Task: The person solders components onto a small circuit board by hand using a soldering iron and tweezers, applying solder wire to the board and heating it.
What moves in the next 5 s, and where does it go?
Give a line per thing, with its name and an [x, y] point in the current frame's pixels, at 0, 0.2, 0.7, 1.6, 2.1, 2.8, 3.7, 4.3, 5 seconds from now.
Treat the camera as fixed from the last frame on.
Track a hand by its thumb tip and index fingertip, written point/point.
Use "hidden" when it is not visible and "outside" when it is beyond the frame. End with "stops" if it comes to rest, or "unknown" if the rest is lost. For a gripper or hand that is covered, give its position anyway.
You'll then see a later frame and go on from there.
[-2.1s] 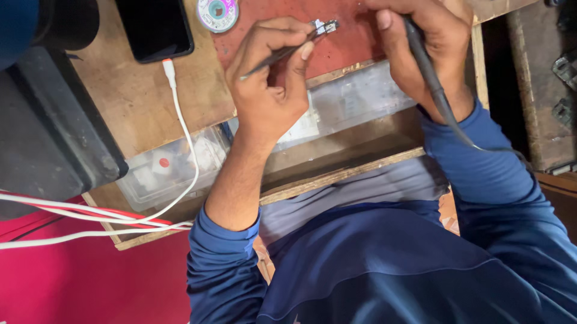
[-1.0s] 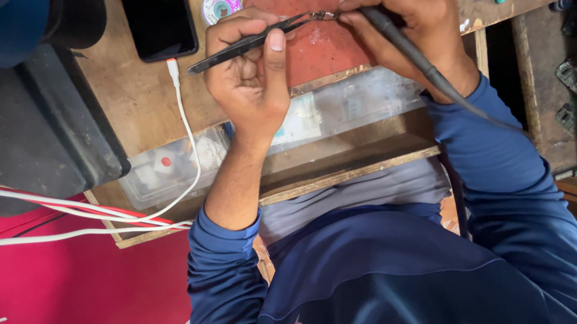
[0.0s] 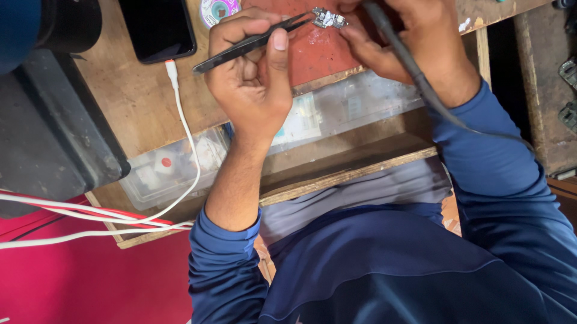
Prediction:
black tweezers: [252, 42] [260, 42] [269, 43] [274, 45] [274, 44] [276, 48] [277, 48] [276, 49] [272, 51]
soldering iron: [400, 50] [397, 58] hidden hidden [445, 79] [434, 77] [434, 76] [435, 75] [426, 78]
small circuit board: [329, 19] [321, 31] stops
left hand: [281, 36]/[266, 30] [291, 40]/[276, 31] [297, 40]/[285, 31] [300, 39]/[288, 27] [300, 40]/[293, 28] [304, 39]/[299, 30] [304, 39]/[301, 31] [304, 40]/[301, 32] [301, 39]/[297, 37]
right hand: [353, 26]/[352, 12] [348, 23]/[347, 11] outside/[557, 51] outside/[574, 38] [383, 45]/[389, 35] [379, 44]/[381, 36] [379, 43]/[380, 36] [380, 41]/[383, 35] [369, 49]/[373, 41]

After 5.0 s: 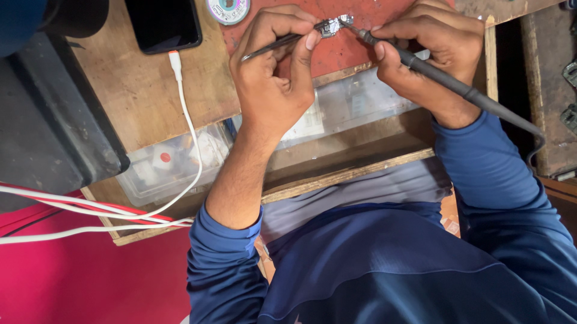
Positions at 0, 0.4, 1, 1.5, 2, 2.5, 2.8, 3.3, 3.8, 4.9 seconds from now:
black tweezers: [280, 42] [281, 42] [282, 43] [257, 37] [275, 47] [294, 46] [295, 46] [301, 53] [306, 57] [307, 57]
soldering iron: [436, 75] [437, 76] [438, 75] [388, 64] [418, 66] [453, 73] [446, 76] [429, 93] [435, 87] [438, 84]
left hand: [311, 31]/[307, 28] [311, 32]/[307, 28] [310, 33]/[307, 28] [285, 27]/[272, 20] [309, 35]/[298, 26] [312, 36]/[313, 33] [316, 34]/[314, 34] [318, 41]/[317, 40] [315, 46]/[321, 42] [318, 46]/[319, 46]
right hand: [379, 43]/[384, 35] [379, 42]/[383, 34] [384, 39]/[387, 31] [352, 30]/[354, 14] [387, 25]/[371, 17] [396, 48]/[406, 42] [391, 46]/[404, 44] [382, 56]/[394, 53] [383, 52]/[395, 44] [381, 48]/[394, 44]

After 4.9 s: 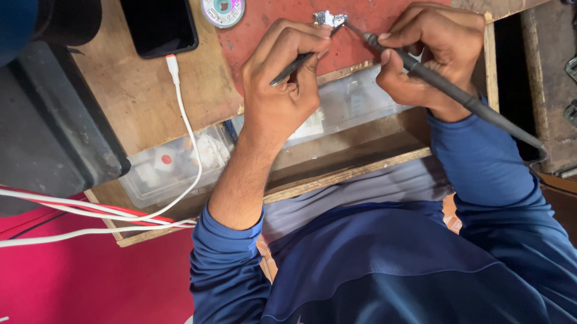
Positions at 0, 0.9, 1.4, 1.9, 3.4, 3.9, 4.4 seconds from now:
black tweezers: [305, 57] [305, 57] [305, 57] [306, 58] [232, 42] [275, 44] [277, 44]
soldering iron: [439, 82] [448, 74] [451, 80] [436, 89] [363, 55] [449, 57] [447, 60]
left hand: [316, 45]/[317, 45] [315, 46]/[319, 43] [318, 45]/[320, 45] [318, 46]/[319, 46] [267, 27]/[251, 22] [303, 32]/[297, 30] [304, 33]/[300, 31]
right hand: [381, 46]/[393, 42] [390, 43]/[389, 38] [391, 44]/[399, 42] [382, 52]/[394, 44] [329, 22]/[341, 8] [380, 24]/[385, 21] [383, 35]/[385, 30]

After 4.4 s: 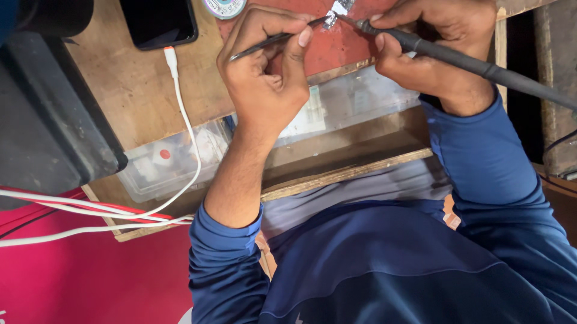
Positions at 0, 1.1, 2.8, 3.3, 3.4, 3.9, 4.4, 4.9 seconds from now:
black tweezers: [276, 39] [277, 39] [264, 36] [254, 34] stops
soldering iron: [451, 57] [451, 47] hidden hidden hidden [452, 45] [446, 52] [447, 52]
small circuit board: [338, 11] [337, 11] [328, 16] stops
flux syringe: hidden hidden hidden hidden hidden [391, 11] [380, 39] [383, 36]
left hand: [304, 27]/[300, 26] [303, 30]/[301, 26] [294, 30]/[281, 22] [284, 25]/[273, 19] stops
right hand: [385, 31]/[387, 25] [374, 30]/[372, 23] unknown

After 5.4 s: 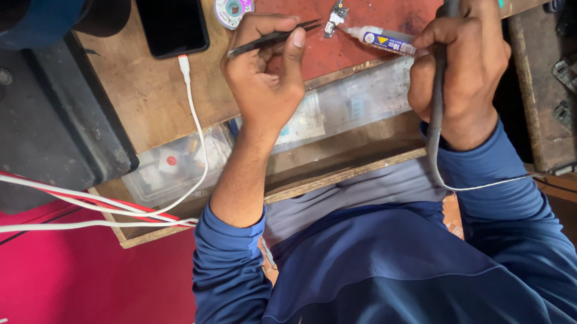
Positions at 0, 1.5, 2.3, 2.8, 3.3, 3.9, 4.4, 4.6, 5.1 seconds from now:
soldering iron: [442, 54] [438, 55] [477, 60] [460, 10] [480, 31] outside outside outside outside
flux syringe: [383, 40] [381, 43] [417, 24] hidden hidden hidden hidden hidden hidden
right hand: [436, 47]/[436, 41] [435, 56]/[431, 45] [468, 47]/[473, 35] outside outside outside outside outside outside/[567, 39]

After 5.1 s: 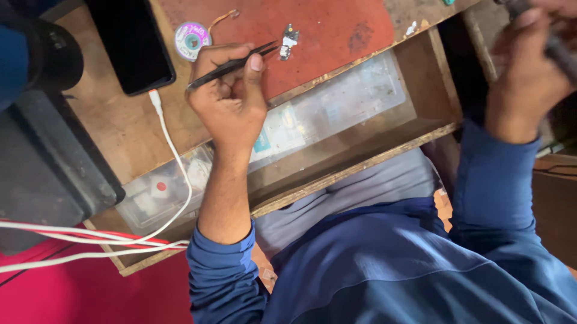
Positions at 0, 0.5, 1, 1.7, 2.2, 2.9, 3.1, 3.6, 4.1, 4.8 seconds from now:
black tweezers: [232, 66] [236, 67] [240, 67] [243, 69] [245, 70] [248, 73] stops
soldering iron: [554, 47] [361, 109] [353, 107] [354, 109] [353, 110] [354, 109] [354, 109] [354, 108] [351, 110] [350, 111]
left hand: [256, 57]/[244, 53] [258, 59]/[251, 57] [262, 59]/[255, 56] [264, 60]/[257, 58] [266, 60]/[259, 60] [266, 60]/[261, 59] stops
right hand: [534, 20]/[506, 32] [315, 75]/[321, 64] [314, 76]/[320, 67] stops

